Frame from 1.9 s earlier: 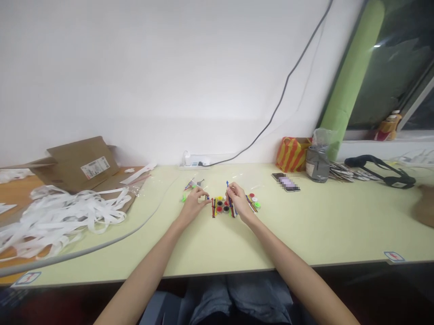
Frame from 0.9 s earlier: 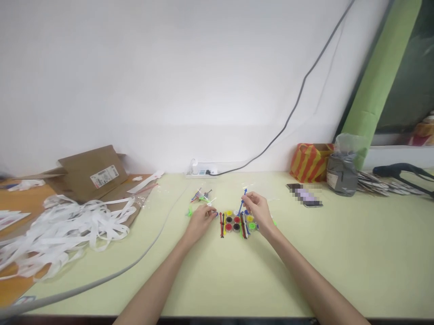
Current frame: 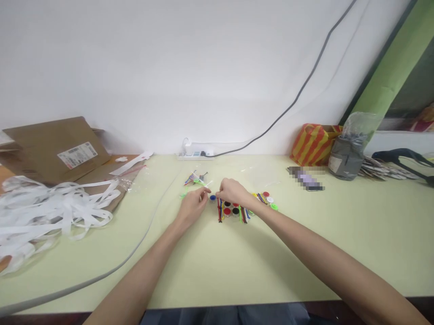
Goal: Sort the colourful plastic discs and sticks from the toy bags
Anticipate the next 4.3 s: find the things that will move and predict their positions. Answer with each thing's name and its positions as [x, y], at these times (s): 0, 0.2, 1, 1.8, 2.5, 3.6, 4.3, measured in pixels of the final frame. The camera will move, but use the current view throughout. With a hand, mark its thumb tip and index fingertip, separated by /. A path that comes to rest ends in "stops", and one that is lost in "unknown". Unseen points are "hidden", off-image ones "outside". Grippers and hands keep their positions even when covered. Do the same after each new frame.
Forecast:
green plastic stick: [184, 196] [184, 196] [184, 196] [226, 196] [229, 204] [237, 203] [221, 213]
green plastic disc: [182, 198] [182, 198] [182, 198] [224, 195] [225, 203] [207, 206] [211, 204]
left hand: [207, 194]/[211, 195] [206, 195]/[211, 195] [177, 186]/[184, 184] [227, 200]/[222, 194] [228, 206]/[230, 200] [212, 207]/[211, 207] [211, 207]/[208, 208]
right hand: [219, 195]/[222, 198] [218, 197]/[220, 196] [228, 194]/[231, 201] [229, 195]/[223, 192] [233, 203]/[232, 202] [237, 189]/[237, 196] [219, 200]/[220, 200]

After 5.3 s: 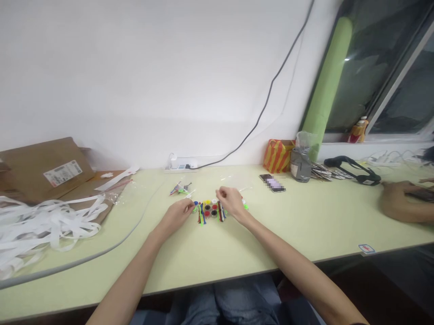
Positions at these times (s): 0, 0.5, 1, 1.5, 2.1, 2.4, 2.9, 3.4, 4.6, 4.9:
white plastic stick: [190, 193] [190, 193] [190, 193] [190, 193] [189, 193] [200, 194] [211, 202] [211, 198] [212, 208] [211, 203]
white plastic disc: [189, 195] [189, 195] hidden hidden [188, 194] [199, 195] [209, 203] [208, 202] [191, 208] [193, 212]
left hand: [196, 207]/[195, 211] [197, 208]/[198, 210] [195, 201]/[198, 202] [188, 199]/[193, 197] [186, 195]/[186, 198] [201, 195]/[199, 199] [213, 198]/[210, 188] [213, 201]/[213, 200] [194, 208]/[194, 208] [194, 210]/[193, 212]
right hand: [219, 191]/[221, 200] [229, 191]/[234, 201] [226, 194]/[231, 203] [225, 195]/[231, 204] [224, 195]/[227, 205] [208, 199]/[204, 193] [216, 194]/[214, 198] [211, 197]/[214, 198] [211, 197]/[214, 199] [212, 191]/[216, 197]

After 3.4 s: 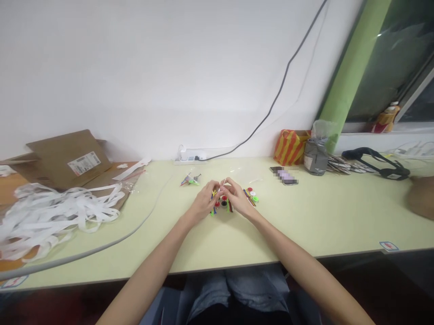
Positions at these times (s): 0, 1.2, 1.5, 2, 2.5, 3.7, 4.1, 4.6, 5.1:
white plastic stick: [220, 188] [221, 198] [220, 194] [216, 192] [217, 197] [210, 207] stops
white plastic disc: [218, 192] [200, 197] [202, 201] [203, 203] hidden [202, 205] stops
left hand: [222, 192]/[222, 190] [203, 198]/[203, 198] [203, 200]/[202, 201] [205, 204]/[198, 207] [207, 202]/[205, 188] [212, 219]/[207, 189] [211, 220]/[204, 187] [209, 210]/[205, 188] [205, 207]/[199, 190]
right hand: [221, 187]/[223, 189] [220, 187]/[223, 189] [221, 181]/[225, 188] [215, 183]/[216, 189] [216, 183]/[216, 192] [209, 194]/[213, 197] [209, 194]/[211, 197] [234, 172]/[238, 180] [259, 170]/[265, 179]

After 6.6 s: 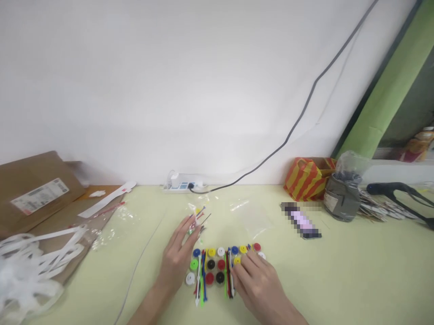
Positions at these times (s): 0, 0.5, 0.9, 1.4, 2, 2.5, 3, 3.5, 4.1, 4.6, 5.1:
clear plastic toy bag: [201, 215] [208, 254] [214, 239] [191, 234] [180, 215] [233, 222] [250, 228] [256, 237] stops
bunch of colourful discs and sticks: [198, 220] [205, 279] [209, 278] [181, 262] [167, 267] [161, 274] [163, 281] [162, 283] [163, 301] outside outside
white plastic disc: hidden hidden hidden hidden hidden hidden hidden hidden [180, 231] [179, 236] [207, 263]
white plastic stick: hidden hidden hidden hidden hidden hidden hidden hidden [180, 230] [178, 240] [210, 262]
left hand: [194, 239]/[203, 227] [205, 256]/[211, 241] [207, 266]/[210, 238] [171, 230]/[180, 228] [170, 231]/[177, 231] [177, 236]/[172, 230] [173, 236]/[169, 229] [171, 239]/[171, 221] [183, 233]/[184, 222] [185, 238]/[181, 225] [213, 267]/[213, 245]
right hand: [237, 265]/[236, 272] [208, 274]/[205, 256] [219, 255]/[214, 242] [208, 232]/[205, 221] [202, 192]/[194, 176] [243, 210]/[230, 199] [249, 228]/[242, 225] [186, 242]/[187, 233] [188, 248]/[187, 246] [199, 248]/[196, 231] [222, 275]/[205, 267]

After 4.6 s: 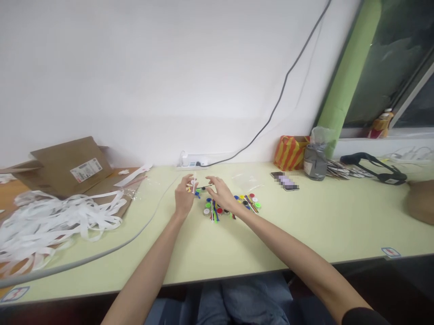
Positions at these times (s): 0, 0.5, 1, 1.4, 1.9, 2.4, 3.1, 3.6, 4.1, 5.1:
white plastic disc: [194, 182] [215, 192] [219, 190] [218, 195] [222, 202] [223, 197] [201, 197] [200, 194] [204, 197] [205, 199]
white plastic stick: [194, 185] [217, 191] [218, 190] [219, 196] [224, 199] [226, 195] [232, 195] stops
left hand: [198, 184]/[195, 176] [219, 196]/[218, 181] [221, 193]/[214, 187] [223, 202]/[219, 192] [223, 206]/[222, 208] [224, 198]/[226, 196] [204, 198]/[203, 196] [203, 195]/[203, 194] [208, 199]/[207, 198] [207, 193]/[205, 199]
right hand: [208, 188]/[205, 179] [225, 198]/[214, 193] [231, 193]/[224, 187] [221, 199]/[221, 200] [222, 204]/[224, 202] [225, 196]/[227, 197] [230, 190]/[232, 192] [229, 192]/[230, 194] [227, 192]/[230, 195] [227, 193]/[225, 189]

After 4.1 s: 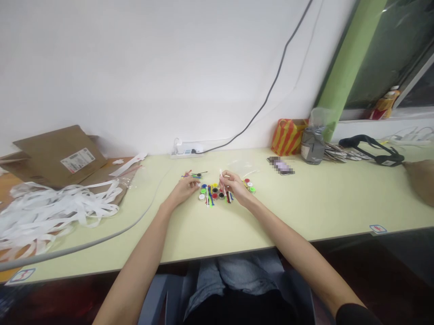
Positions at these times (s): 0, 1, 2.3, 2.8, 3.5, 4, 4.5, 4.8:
left hand: [202, 186]/[202, 185] [200, 179]/[199, 185] [190, 189]/[190, 190] [185, 187]/[189, 186] [189, 190]/[191, 189] [189, 192]/[188, 193] [190, 193]/[189, 194] [188, 190]/[189, 190]

